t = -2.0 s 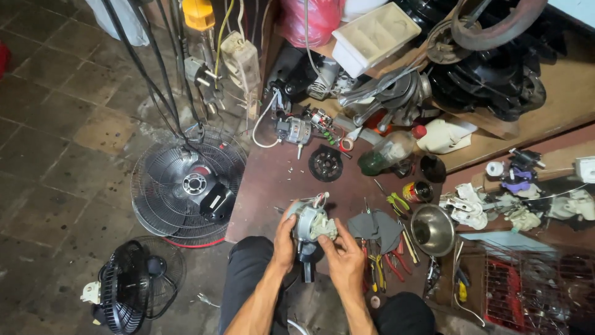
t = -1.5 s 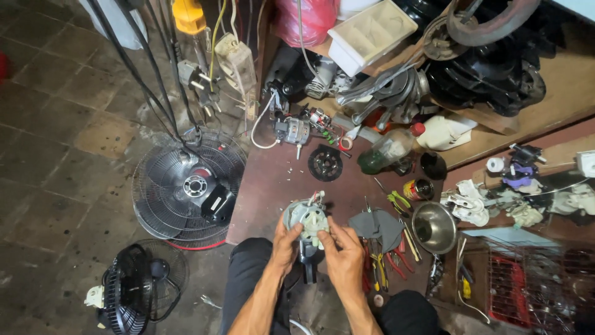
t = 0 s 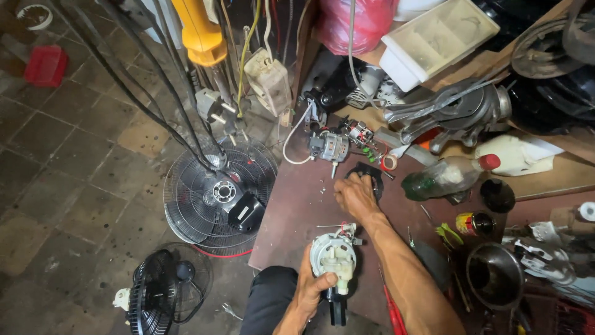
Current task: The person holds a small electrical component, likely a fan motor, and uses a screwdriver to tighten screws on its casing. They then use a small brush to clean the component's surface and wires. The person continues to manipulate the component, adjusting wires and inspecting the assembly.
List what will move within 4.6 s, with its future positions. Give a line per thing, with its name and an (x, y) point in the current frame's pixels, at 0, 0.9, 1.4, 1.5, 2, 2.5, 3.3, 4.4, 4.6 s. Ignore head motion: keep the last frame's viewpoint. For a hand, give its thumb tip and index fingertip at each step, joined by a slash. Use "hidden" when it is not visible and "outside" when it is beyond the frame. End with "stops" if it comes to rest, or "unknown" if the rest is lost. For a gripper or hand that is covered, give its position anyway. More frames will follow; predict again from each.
silver fan motor with white gearbox: (334, 262) (334, 261) (337, 263) (337, 262) (336, 263) (341, 271) (347, 284) stops
small screw: hidden hidden hidden (322, 196) (367, 199) (390, 261) (366, 282) hidden hidden
left hand: (335, 276)/(326, 241) (333, 275)/(326, 240) (338, 278)/(329, 240) (338, 278)/(330, 241) (335, 280)/(327, 242) (347, 293)/(332, 252) (358, 314)/(340, 257) stops
right hand: (344, 198)/(343, 200) (337, 189)/(326, 186) (323, 200)/(326, 205) (322, 204)/(320, 200) (371, 209)/(367, 199) (391, 270)/(391, 260) (366, 286)/(362, 284) (370, 284)/(368, 287) (369, 279)/(369, 281)

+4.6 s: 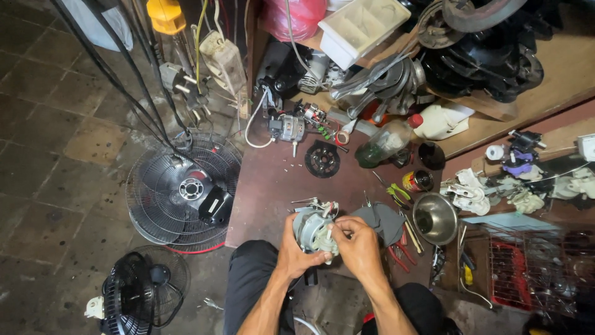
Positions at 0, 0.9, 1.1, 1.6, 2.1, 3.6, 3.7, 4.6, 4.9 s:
silver fan motor with white gearbox: (315, 233) (316, 231) (316, 232) (314, 231) (314, 230) (297, 218) (295, 216) (302, 221) (300, 219)
small screw: hidden hidden hidden hidden hidden (299, 159) (316, 163) (321, 223) hidden
left hand: (329, 253)/(306, 214) (331, 254)/(308, 215) (331, 255)/(309, 216) (331, 252)/(308, 214) (330, 252)/(307, 214) (297, 227)/(288, 206) (294, 227)/(287, 204) (302, 233)/(296, 209) (298, 230)/(295, 207)
right hand: (332, 227)/(333, 230) (334, 229)/(334, 228) (334, 230)/(332, 230) (333, 226)/(332, 229) (333, 227)/(333, 230) (304, 161)/(299, 158) (317, 168)/(315, 165) (318, 229)/(317, 226) (318, 230)/(315, 222)

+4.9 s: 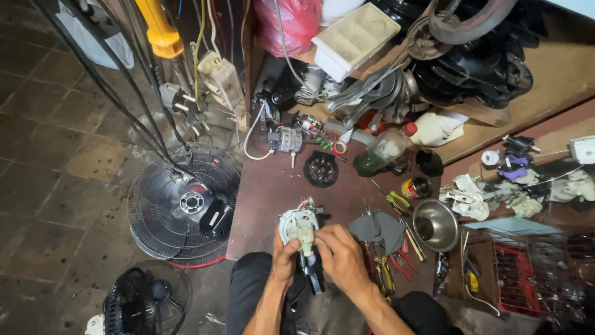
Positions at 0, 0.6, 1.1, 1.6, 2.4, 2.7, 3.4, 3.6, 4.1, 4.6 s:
red-handled screwdriver: hidden hidden hidden hidden hidden hidden (399, 298) (401, 295) (440, 298) (442, 283)
gray sandpaper sheet: (377, 230) (377, 230) (377, 230) (377, 230) (377, 230) (377, 230) (384, 255) (384, 254) (402, 258) (396, 264)
right hand: (318, 240)/(315, 233) (316, 240)/(315, 234) (317, 238)/(319, 235) (319, 238)/(318, 236) (374, 260)/(371, 246) (368, 260)/(372, 251) (393, 298)/(396, 305) (396, 293)/(394, 285) (429, 292)/(431, 287) (435, 279)/(429, 262)

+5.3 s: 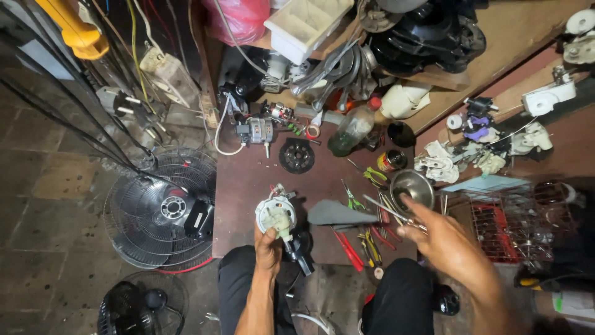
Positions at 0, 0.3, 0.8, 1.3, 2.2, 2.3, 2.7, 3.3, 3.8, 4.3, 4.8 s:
silver fan motor with white gearbox: (276, 218) (276, 218) (277, 218) (279, 220) (283, 221) (283, 221) (285, 223) (292, 225) stops
red-handled screwdriver: (415, 224) (430, 216) (423, 220) (356, 252) (328, 279) (328, 279) (331, 277) (341, 274) (344, 278) (347, 275) (352, 275)
left hand: (275, 230)/(269, 204) (274, 230)/(268, 204) (275, 230)/(268, 202) (279, 234)/(272, 205) (282, 240)/(277, 207) (283, 240)/(276, 206) (285, 243)/(279, 206) (296, 249)/(284, 208) (300, 251)/(287, 209) stops
right hand: (401, 232)/(401, 192) (415, 227)/(417, 181) (399, 218)/(406, 211) (348, 246)/(344, 234) (314, 255)/(308, 251) (313, 255)/(307, 253) (313, 252)/(309, 254) (318, 253)/(318, 256) (324, 250)/(316, 259) (317, 244)/(323, 254) (320, 252)/(328, 256)

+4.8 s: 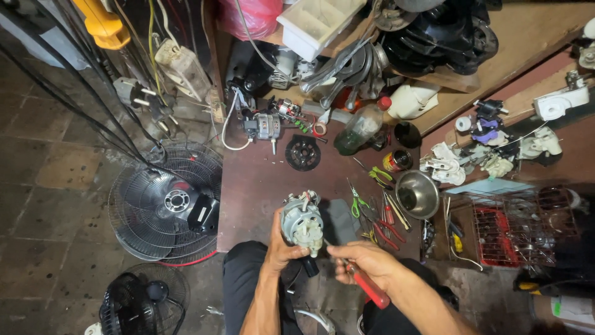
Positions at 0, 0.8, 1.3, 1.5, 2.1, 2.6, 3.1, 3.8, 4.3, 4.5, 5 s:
red-handled screwdriver: (358, 274) (361, 271) (357, 270) (360, 272) (369, 271) (356, 266) (360, 267) (366, 262) stops
left hand: (308, 250)/(295, 205) (311, 251)/(296, 206) (312, 250)/(297, 207) (311, 250)/(296, 205) (310, 250)/(294, 204) (312, 250)/(294, 205) (318, 253)/(296, 207) (319, 252)/(296, 208) (325, 256)/(299, 208) stops
right hand: (327, 251)/(335, 255) (331, 248)/(334, 259) (334, 245)/(329, 261) (330, 253)/(338, 257) (346, 244)/(348, 253) (330, 243)/(331, 252) (332, 245)/(337, 255) (333, 242)/(341, 247) (338, 238)/(339, 247) (333, 243)/(342, 244) (336, 234)/(339, 247)

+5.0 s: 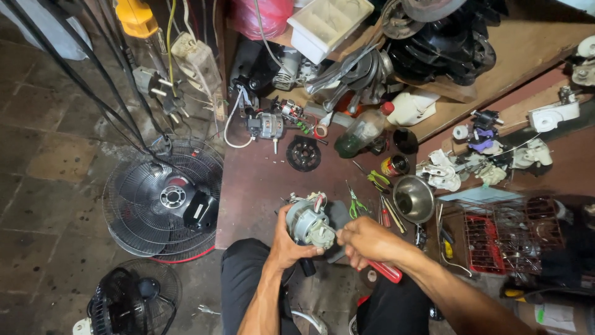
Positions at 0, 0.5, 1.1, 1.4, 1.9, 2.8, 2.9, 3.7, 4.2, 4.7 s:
silver fan motor with white gearbox: (310, 224) (309, 223) (303, 221) (301, 223) (305, 226) (288, 221) stops
red-handled screwdriver: (369, 260) (369, 258) (340, 263) (336, 256) (334, 258) (336, 281) (327, 279) (315, 276) (316, 273) (319, 266)
left hand: (328, 254)/(302, 206) (326, 255)/(298, 206) (308, 243)/(292, 203) (293, 231)/(288, 208) (304, 228)/(296, 200) (273, 217)/(275, 205) (268, 215)/(272, 206) (273, 217)/(273, 207) (275, 217)/(274, 206) (279, 220)/(272, 206)
right hand: (339, 233)/(341, 246) (342, 242)/(341, 244) (311, 246)/(319, 225) (311, 252)/(315, 229) (320, 253)/(324, 232) (327, 283)/(331, 255) (323, 284)/(322, 259) (311, 278)/(307, 255) stops

